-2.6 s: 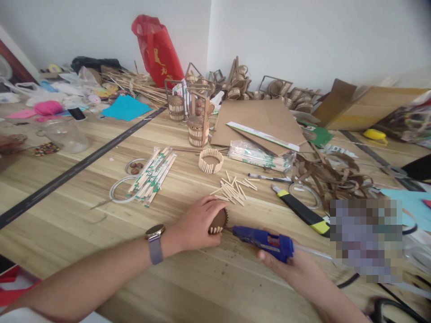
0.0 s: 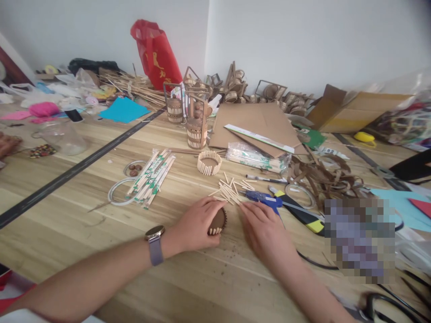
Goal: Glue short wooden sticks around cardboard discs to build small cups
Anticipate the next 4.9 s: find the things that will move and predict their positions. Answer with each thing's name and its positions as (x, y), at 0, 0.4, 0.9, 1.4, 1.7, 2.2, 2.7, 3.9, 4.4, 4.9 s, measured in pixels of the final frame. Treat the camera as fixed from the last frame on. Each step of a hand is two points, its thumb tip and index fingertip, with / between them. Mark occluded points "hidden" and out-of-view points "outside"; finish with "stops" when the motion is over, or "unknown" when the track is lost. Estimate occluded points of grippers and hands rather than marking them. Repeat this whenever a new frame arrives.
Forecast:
blue hot glue gun: (267, 202) (267, 202) (267, 202) (267, 202) (267, 202) (267, 202) (267, 202) (285, 218) (272, 237) (262, 246)
short wooden stick: hidden (233, 212) (235, 223) (230, 231) (225, 232) (221, 230) (221, 231) hidden hidden hidden
right hand: (248, 219)/(236, 206) (242, 212)/(241, 220) (243, 222)/(235, 218) (235, 232)/(230, 236) (230, 234)/(224, 237) (226, 232)/(221, 237) (227, 230)/(221, 233) (276, 230)/(281, 232) (259, 247)/(257, 249) (253, 254)/(244, 243)

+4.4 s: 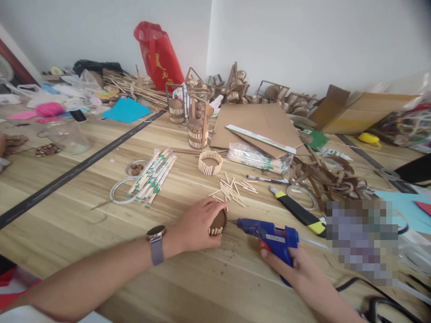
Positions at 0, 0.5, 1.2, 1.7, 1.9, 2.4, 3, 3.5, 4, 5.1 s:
blue hot glue gun: (273, 238) (263, 246) (261, 249) (261, 249) (261, 249) (268, 240) (268, 207) stops
right hand: (260, 248)/(257, 250) (253, 255)/(245, 243) (254, 258)/(246, 249) (253, 257)/(246, 251) (253, 258)/(247, 251) (255, 246)/(250, 239) (277, 221)/(278, 207) (242, 211)/(237, 207) (243, 218)/(239, 220) (227, 231)/(221, 236)

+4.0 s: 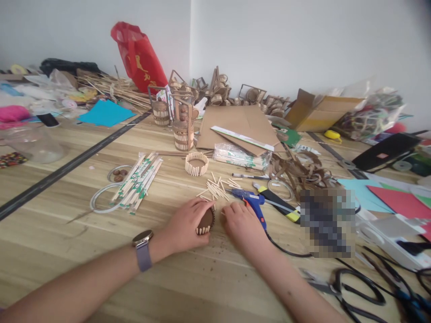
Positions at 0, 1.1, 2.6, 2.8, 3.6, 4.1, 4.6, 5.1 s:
right hand: (230, 215)/(227, 217) (215, 228)/(209, 234) (344, 221)/(333, 218) (335, 213)/(328, 211) (323, 189)/(321, 193) (299, 177)/(298, 177) (308, 183)/(304, 186) (254, 214)/(258, 221)

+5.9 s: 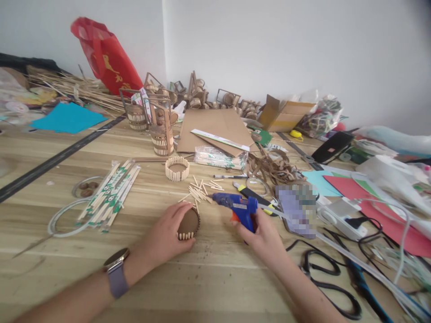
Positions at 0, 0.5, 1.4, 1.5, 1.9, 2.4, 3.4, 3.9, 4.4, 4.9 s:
blue hot glue gun: (240, 207) (232, 218) (233, 234) (230, 235) (231, 237) (228, 240) stops
right hand: (235, 219)/(239, 216) (227, 228)/(226, 229) (222, 241)/(216, 235) (222, 242)/(215, 234) (222, 243)/(215, 236) (220, 245)/(216, 240) stops

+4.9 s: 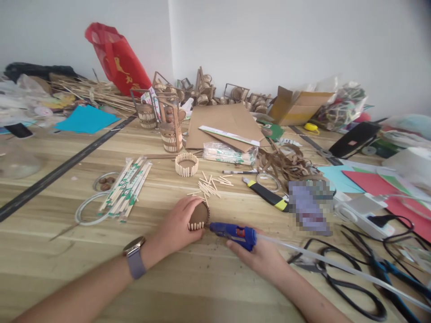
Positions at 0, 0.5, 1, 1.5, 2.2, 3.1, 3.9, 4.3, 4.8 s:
blue hot glue gun: (236, 235) (250, 217) (248, 213) (247, 209) stops
short wooden stick: hidden hidden hidden hidden hidden (212, 213) (215, 218) (207, 225) (205, 226)
right hand: (228, 239)/(226, 236) (238, 218)/(237, 227) (251, 215)/(262, 232) (211, 198)/(206, 195) (220, 209)/(215, 207) (222, 215)/(214, 212) (219, 219)/(217, 225) (212, 227)/(205, 231) (207, 225)/(204, 230)

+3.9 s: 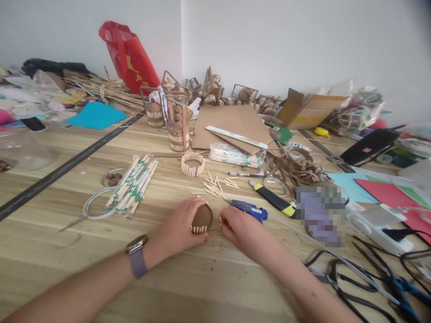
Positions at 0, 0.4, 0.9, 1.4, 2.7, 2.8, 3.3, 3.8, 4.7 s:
blue hot glue gun: (253, 213) (253, 213) (253, 213) (253, 213) (254, 216) (254, 216) (260, 206) (256, 227) (242, 240)
short wooden stick: (220, 220) (211, 227) (209, 228) (209, 229) hidden hidden hidden hidden hidden
left hand: (199, 231)/(208, 204) (201, 231)/(209, 204) (203, 231)/(210, 203) (203, 231)/(210, 205) (201, 234)/(201, 191) stops
right hand: (224, 222)/(222, 228) (217, 229)/(210, 233) (212, 227)/(208, 232) (209, 226)/(209, 231) (252, 224)/(264, 236) (251, 224)/(262, 235) (259, 220)/(265, 219) (244, 236)/(248, 244) (234, 246)/(229, 240)

